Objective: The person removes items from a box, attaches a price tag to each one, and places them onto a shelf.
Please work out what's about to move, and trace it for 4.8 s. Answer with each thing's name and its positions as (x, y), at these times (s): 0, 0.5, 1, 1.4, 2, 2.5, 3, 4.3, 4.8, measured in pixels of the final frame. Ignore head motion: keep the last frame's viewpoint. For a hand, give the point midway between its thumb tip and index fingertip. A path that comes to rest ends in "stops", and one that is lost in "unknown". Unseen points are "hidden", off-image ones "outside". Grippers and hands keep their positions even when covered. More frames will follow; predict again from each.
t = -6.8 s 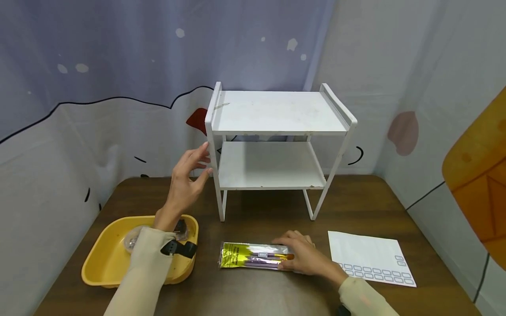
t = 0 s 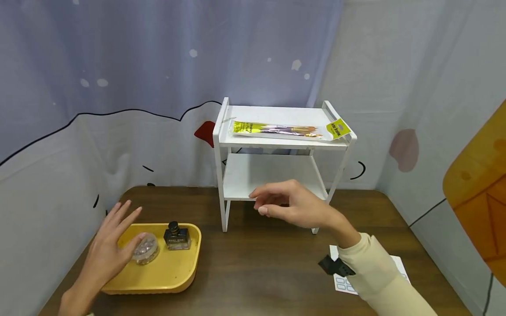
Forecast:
black glass perfume bottle: (177, 237) (177, 237) (177, 237) (177, 237) (177, 237) (177, 237) (180, 237) (215, 234) (247, 240)
left hand: (144, 220) (122, 247) stops
right hand: (253, 204) (218, 232) (189, 229) (174, 228) (173, 230) (171, 232) (175, 229) (213, 221) (245, 230)

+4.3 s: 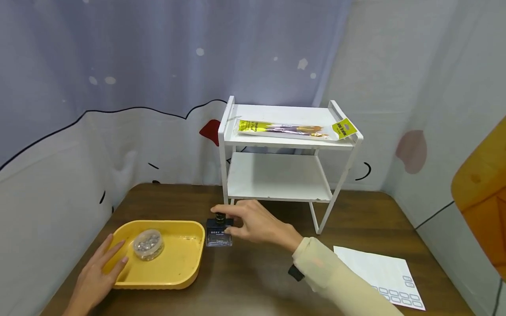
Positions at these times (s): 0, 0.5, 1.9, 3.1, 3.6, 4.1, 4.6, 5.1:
black glass perfume bottle: (219, 232) (250, 239) (264, 261) stops
left hand: (126, 246) (126, 247) (126, 248) (142, 227) (235, 249) (313, 293) (343, 303) (346, 304)
right hand: (217, 219) (248, 228) (261, 252) (334, 238) (370, 251) (383, 263) stops

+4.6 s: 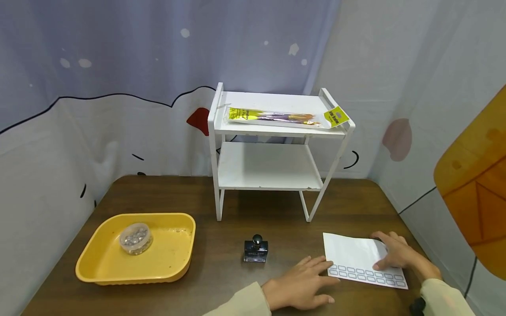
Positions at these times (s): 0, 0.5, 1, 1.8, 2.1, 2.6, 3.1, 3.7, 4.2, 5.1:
white sheet of price labels: (364, 261) (363, 260) (363, 260) (356, 253) (356, 253) (353, 250) (340, 238) (324, 235) (328, 233) (328, 224)
small blue-bordered price label: hidden hidden (394, 264) (385, 248) (386, 248) (385, 248) (368, 244) (352, 244) (348, 242) (334, 235)
left hand: (333, 288) (335, 288) (329, 287) (323, 278) (322, 278) (327, 270) (341, 248) (342, 241) (340, 238) (329, 231)
right hand: (367, 250) (368, 250) (378, 250) (366, 238) (367, 236) (369, 236) (356, 228) (342, 228) (341, 225) (330, 216)

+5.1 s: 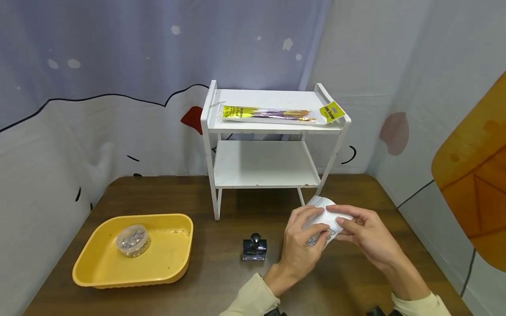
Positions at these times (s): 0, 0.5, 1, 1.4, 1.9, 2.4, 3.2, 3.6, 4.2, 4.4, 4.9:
white sheet of price labels: (325, 221) (325, 226) (326, 229) (322, 241) (340, 248) (349, 249) stops
small blue-bordered price label: (331, 233) (332, 234) (332, 236) (330, 233) (316, 241) (306, 251) (279, 249) (265, 251) (243, 247) (241, 248) (240, 250)
left hand: (326, 228) (325, 231) (327, 234) (325, 234) (312, 241) (301, 250) (275, 248) (261, 250) (240, 246) (237, 247) (237, 249)
right hand: (327, 213) (326, 216) (328, 218) (336, 225) (353, 232) (365, 238) (333, 224) (294, 231) (260, 238) (257, 240) (254, 242)

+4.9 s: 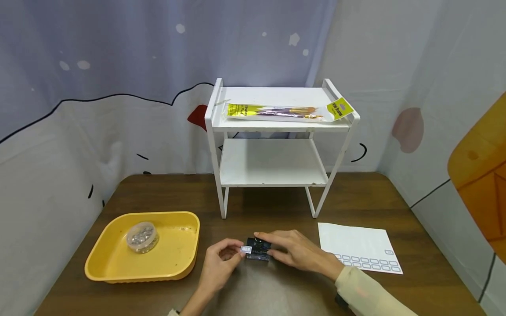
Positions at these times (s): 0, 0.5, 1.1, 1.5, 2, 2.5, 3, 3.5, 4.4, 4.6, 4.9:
small blue-bordered price label: (246, 249) (248, 250) (255, 250) (255, 249) (254, 249) (254, 250) (254, 250) (254, 250) (257, 251) (258, 249) (262, 246)
left hand: (242, 248) (244, 248) (251, 248) (252, 246) (252, 246) (252, 246) (252, 246) (251, 247) (247, 247) (247, 243) (242, 230)
right hand: (260, 242) (262, 232) (260, 232) (260, 232) (259, 233) (258, 234) (259, 234) (259, 234) (261, 235) (262, 232) (265, 229)

